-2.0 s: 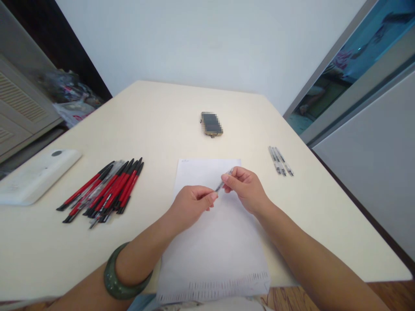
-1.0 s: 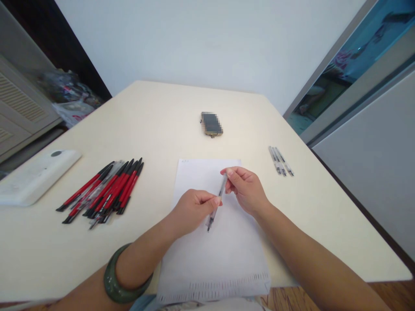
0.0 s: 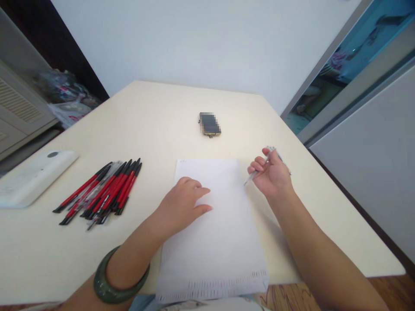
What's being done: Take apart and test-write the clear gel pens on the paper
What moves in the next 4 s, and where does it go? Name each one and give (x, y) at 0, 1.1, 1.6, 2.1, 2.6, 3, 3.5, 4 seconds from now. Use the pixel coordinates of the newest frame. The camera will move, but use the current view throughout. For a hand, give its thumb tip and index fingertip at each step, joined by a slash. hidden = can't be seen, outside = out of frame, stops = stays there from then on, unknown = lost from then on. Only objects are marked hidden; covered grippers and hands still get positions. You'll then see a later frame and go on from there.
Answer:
clear gel pen: (259, 167) (247, 165) (212, 154) (210, 158) stops
left hand: (211, 210)/(211, 193) (209, 236)/(208, 190) (210, 241)/(211, 193) unknown
right hand: (276, 148)/(266, 152) (261, 151)/(245, 158) (200, 156)/(201, 155) (200, 160)/(197, 162) stops

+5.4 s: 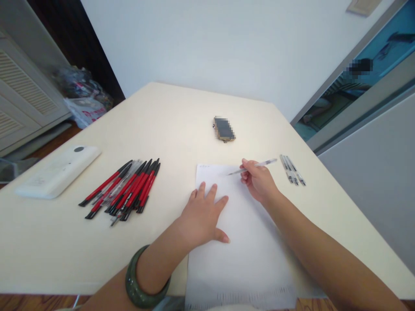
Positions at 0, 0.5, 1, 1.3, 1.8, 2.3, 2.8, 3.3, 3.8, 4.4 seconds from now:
clear gel pen: (253, 167) (284, 174) (286, 177) (274, 177) (307, 159) (293, 164) (283, 167) stops
right hand: (245, 162)/(245, 168) (318, 163)/(287, 171) (320, 164)/(297, 183) (288, 162)/(276, 174) (309, 161)/(310, 158) unknown

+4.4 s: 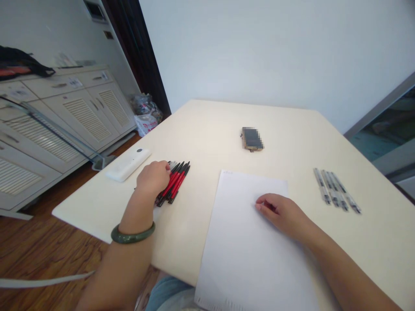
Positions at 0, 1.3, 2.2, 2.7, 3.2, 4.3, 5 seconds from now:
clear gel pen barrel with clicker: hidden (257, 200) (254, 219) (260, 225) stops
left hand: (172, 171)/(171, 171) (263, 193)/(257, 203) (244, 181)/(249, 185) (249, 184)/(254, 190) (248, 184)/(253, 189) (250, 186)/(254, 192) (247, 184)/(250, 190)
right hand: (262, 206)/(260, 209) (261, 212)/(254, 212) (254, 223)/(256, 227) (259, 208)/(255, 217) (259, 205)/(252, 215) (256, 207)/(253, 215) (254, 212)/(253, 213)

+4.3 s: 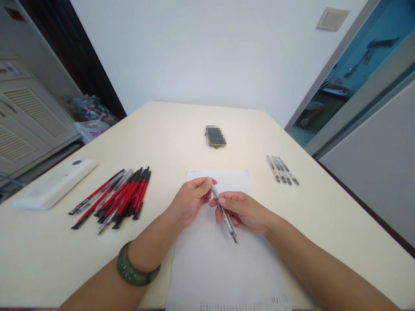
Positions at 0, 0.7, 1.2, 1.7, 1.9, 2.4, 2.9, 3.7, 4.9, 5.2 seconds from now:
clear gel pen barrel with clicker: (226, 217) (225, 216) (229, 227) (229, 228) (229, 228) (228, 226) (233, 221) (228, 219) (225, 234) (225, 236)
clear pen front grip section: hidden hidden (205, 183) (202, 182) (201, 180) (196, 175) hidden hidden (193, 195) (193, 195)
left hand: (212, 180)/(218, 185) (210, 179)/(213, 185) (202, 172)/(203, 181) (197, 170)/(202, 174) (197, 169)/(203, 171) (190, 165)/(199, 168) (201, 183)/(193, 190) (218, 194)/(218, 204) (228, 208)/(226, 220) (229, 210)/(225, 222)
right hand: (220, 199)/(219, 208) (219, 205)/(219, 206) (219, 210)/(219, 211) (219, 211)/(219, 213) (218, 212)/(218, 213) (218, 212)/(217, 214) (223, 202)/(221, 204) (223, 197)/(224, 203) (228, 189)/(229, 194) (232, 185)/(231, 190)

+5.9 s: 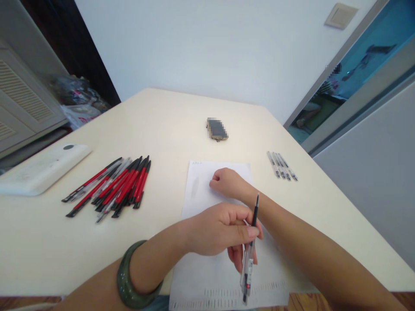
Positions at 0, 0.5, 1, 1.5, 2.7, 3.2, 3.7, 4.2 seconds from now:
clear gel pen barrel with clicker: (248, 267) (240, 233) (239, 230) (239, 258) (248, 187) stops
small metal pen spring: (222, 178) (203, 185) stops
black ink refill: hidden hidden (235, 191) (225, 191) (229, 189) stops
white sheet of paper: (224, 231) (224, 231) (224, 231) (224, 231) (224, 231) (224, 231) (226, 229) (225, 222)
left hand: (263, 231)/(260, 240) (243, 202)/(244, 209) (243, 204)/(240, 212) (253, 228)/(248, 234) (244, 213)/(240, 207) (244, 248)/(232, 238) (241, 250)/(232, 236) (236, 240)/(230, 228)
right hand: (215, 183)/(217, 188) (231, 172)/(231, 181) (235, 178)/(238, 183) (224, 179)/(228, 186) (244, 183)/(255, 192) (257, 177)/(261, 184) (254, 174)/(257, 181) (254, 174)/(257, 181)

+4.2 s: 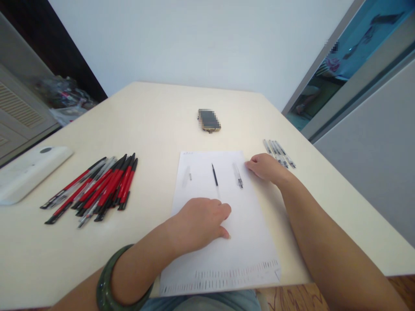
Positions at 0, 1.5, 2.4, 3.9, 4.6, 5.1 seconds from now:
clear gel pen barrel with clicker: (238, 175) (242, 178) (225, 204) (224, 201) (223, 201) (220, 209)
black ink refill: (217, 181) (217, 181) (217, 181) (246, 155) (231, 177) (229, 189)
left hand: (228, 235)/(222, 223) (230, 240)/(224, 226) (231, 211)/(221, 219) stops
right hand: (249, 164)/(253, 172) (238, 174)/(242, 175) (234, 204)/(229, 199) (244, 153)/(243, 153) (234, 175)/(231, 173) (207, 173)/(210, 177)

